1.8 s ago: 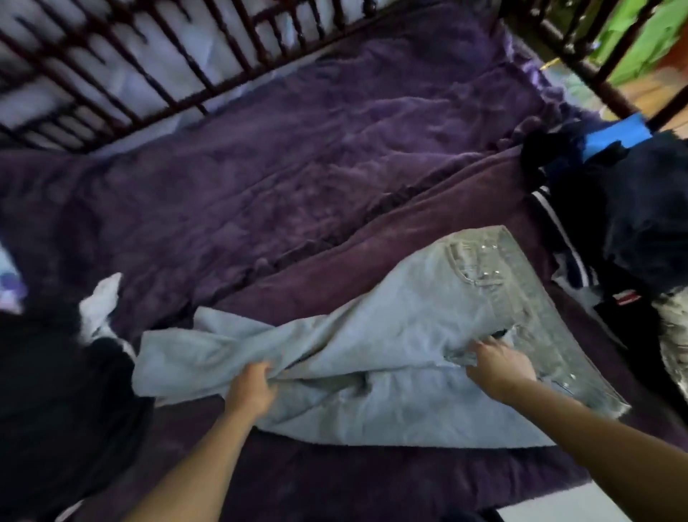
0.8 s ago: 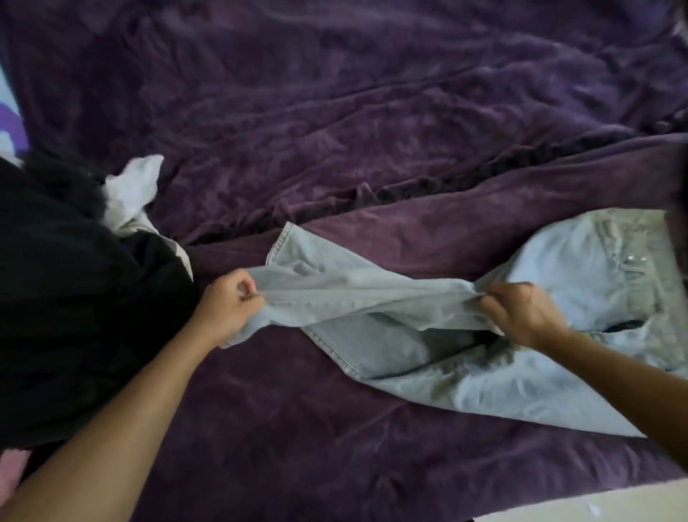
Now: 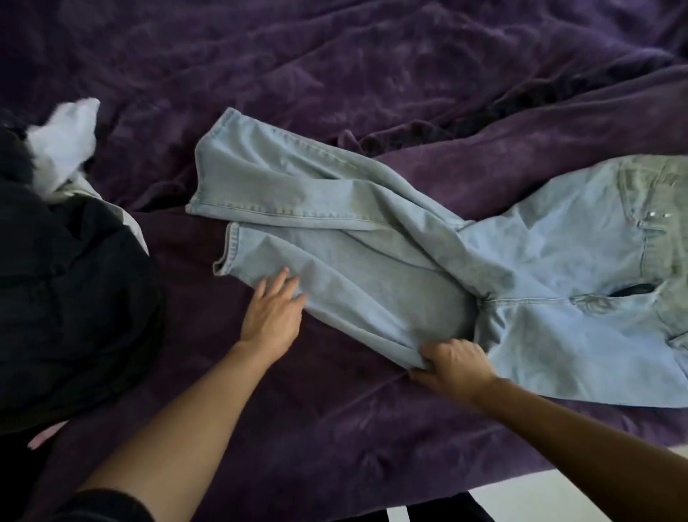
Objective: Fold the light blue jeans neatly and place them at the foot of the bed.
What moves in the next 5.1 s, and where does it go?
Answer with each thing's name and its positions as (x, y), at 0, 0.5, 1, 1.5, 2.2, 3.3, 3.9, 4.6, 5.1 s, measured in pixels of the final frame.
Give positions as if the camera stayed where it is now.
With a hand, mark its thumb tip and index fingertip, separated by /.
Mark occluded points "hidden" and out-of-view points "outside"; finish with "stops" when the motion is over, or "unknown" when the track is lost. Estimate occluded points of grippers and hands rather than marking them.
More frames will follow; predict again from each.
light blue jeans: (457, 274) (455, 327) (471, 290) (455, 316) (452, 314) (476, 339) (406, 315) (400, 299) (460, 291)
left hand: (298, 307)/(302, 301) (226, 309)/(219, 310) (280, 390)/(282, 348) (188, 393)/(211, 366) (455, 435)/(459, 410) (321, 301)/(317, 281) (207, 309)/(211, 304) (238, 192)/(234, 192) (496, 292)/(492, 266)
right hand: (409, 370)/(430, 363) (435, 282)/(433, 268) (453, 427)/(436, 391) (473, 359)/(468, 352) (672, 357)/outside (453, 272)/(445, 262) (412, 341)/(411, 340) (445, 144)/(447, 120) (631, 188)/(659, 190)

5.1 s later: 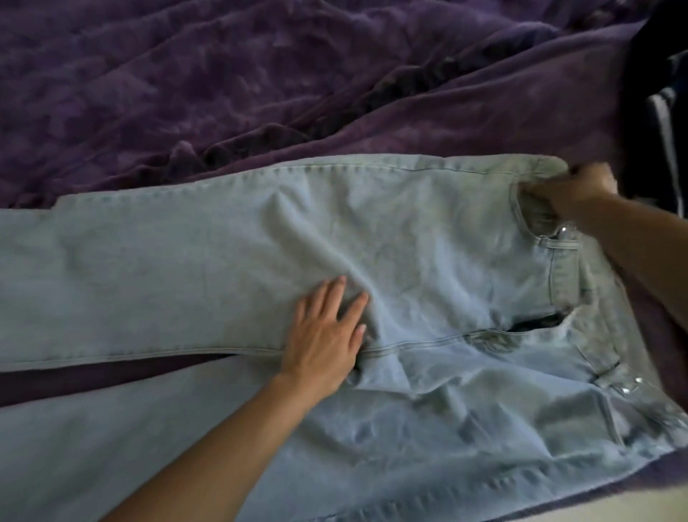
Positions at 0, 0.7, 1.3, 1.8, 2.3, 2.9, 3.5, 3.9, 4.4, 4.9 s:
light blue jeans: (333, 323) (367, 325) (355, 381) (340, 370) (388, 259) (369, 241) (230, 236) (105, 294) (143, 246) (208, 247)
left hand: (361, 325)/(361, 292) (424, 424)/(413, 385) outside/(407, 493) outside/(367, 488) (279, 177)/(274, 176) (282, 183)/(272, 162) (43, 333)/(5, 314) (13, 356)/outside (16, 301)/(7, 302) outside
right hand: (518, 185)/(556, 185) (561, 315)/(565, 275) (605, 488)/(603, 425) (660, 481)/(653, 461) (639, 159)/(644, 149) (557, 152)/(547, 122) (183, 300)/(196, 260) outside (50, 277)/(64, 235) (192, 286)/(217, 236)

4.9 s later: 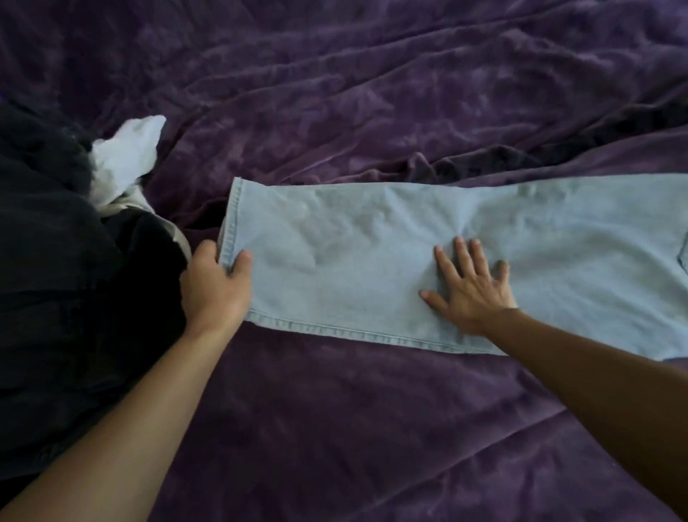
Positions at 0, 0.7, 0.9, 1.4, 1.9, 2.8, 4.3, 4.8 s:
light blue jeans: (484, 253) outside outside outside outside (531, 297) outside outside
left hand: (245, 250)/(233, 262) (569, 345)/(542, 312) (610, 335)/(592, 295) (613, 344)/(589, 313) (491, 375)/(479, 351) (388, 319)/(389, 338) (634, 311)/(589, 280) (614, 301)/(576, 263)
right hand: (422, 288)/(439, 244) (673, 350)/(664, 320) outside outside (593, 315)/(577, 296) (403, 195)/(412, 188) outside (664, 246)/(667, 204)

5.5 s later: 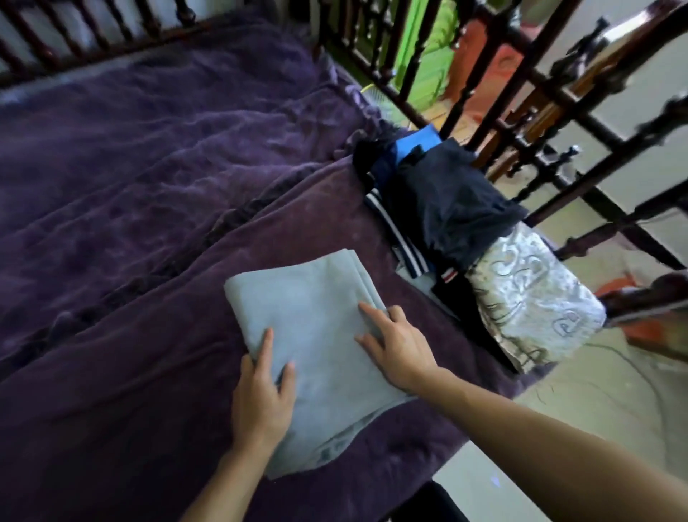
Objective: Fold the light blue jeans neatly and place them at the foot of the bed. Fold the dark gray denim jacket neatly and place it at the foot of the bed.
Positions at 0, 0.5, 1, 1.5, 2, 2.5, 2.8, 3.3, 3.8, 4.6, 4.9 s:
light blue jeans: (320, 350) (544, 276) (537, 293) (525, 300) (538, 286) stops
left hand: (292, 367)/(270, 331) (563, 310)/(519, 269) (519, 283)/(497, 249) (496, 290)/(481, 262) outside unknown
right hand: (358, 334)/(363, 300) (602, 251)/(587, 222) (547, 271)/(539, 237) (533, 277)/(527, 248) (442, 434)/(428, 403) outside outside outside outside unknown

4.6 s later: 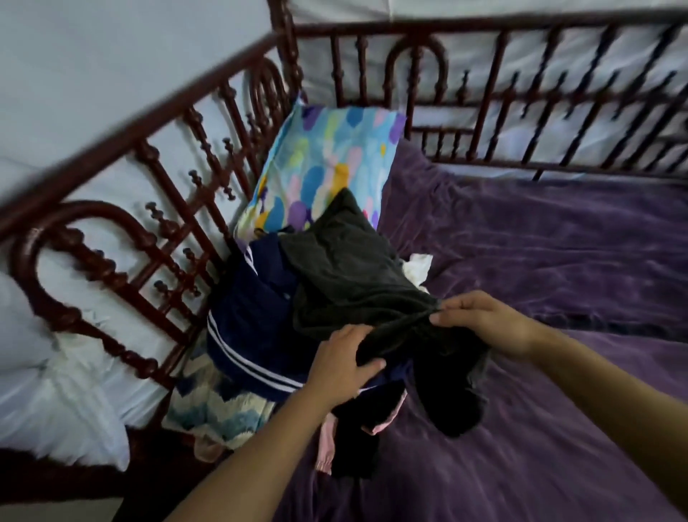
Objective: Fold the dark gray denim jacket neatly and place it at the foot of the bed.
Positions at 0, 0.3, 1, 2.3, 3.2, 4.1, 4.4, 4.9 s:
dark gray denim jacket: (371, 301) (456, 311) (454, 396) (490, 396) (464, 353) (574, 412) outside outside
left hand: (383, 361)/(374, 330) (419, 206)/(421, 232) (430, 416)/(405, 331) (490, 398)/(463, 365) (370, 263)/(354, 232) (538, 221)/(549, 226) (658, 254)/(665, 262) outside
right hand: (427, 326)/(445, 338) (564, 264)/(568, 260) (634, 366)/(624, 372) (647, 217)/(626, 236) outside outside outside outside

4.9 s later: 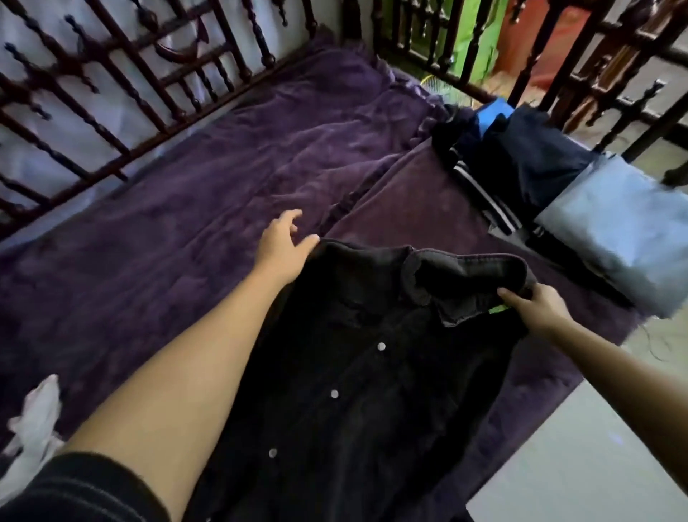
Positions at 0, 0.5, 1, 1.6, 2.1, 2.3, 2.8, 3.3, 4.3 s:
dark gray denim jacket: (355, 382) (333, 385) (316, 382) (318, 382) (321, 383) (323, 384) (320, 393) (326, 400) (348, 462)
left hand: (316, 237)/(303, 217) (229, 417)/(206, 405) (186, 387)/(161, 376) (168, 396)/(153, 407) (191, 446)/(165, 474) (223, 496)/outside outside outside outside
right hand: (496, 289)/(508, 301) (365, 306)/(364, 297) (278, 254)/(279, 250) (281, 286)/(274, 260) (306, 391)/(293, 362) (330, 395)/(321, 370) (444, 501)/(411, 464) (448, 491)/(433, 463) (448, 496)/(480, 473)

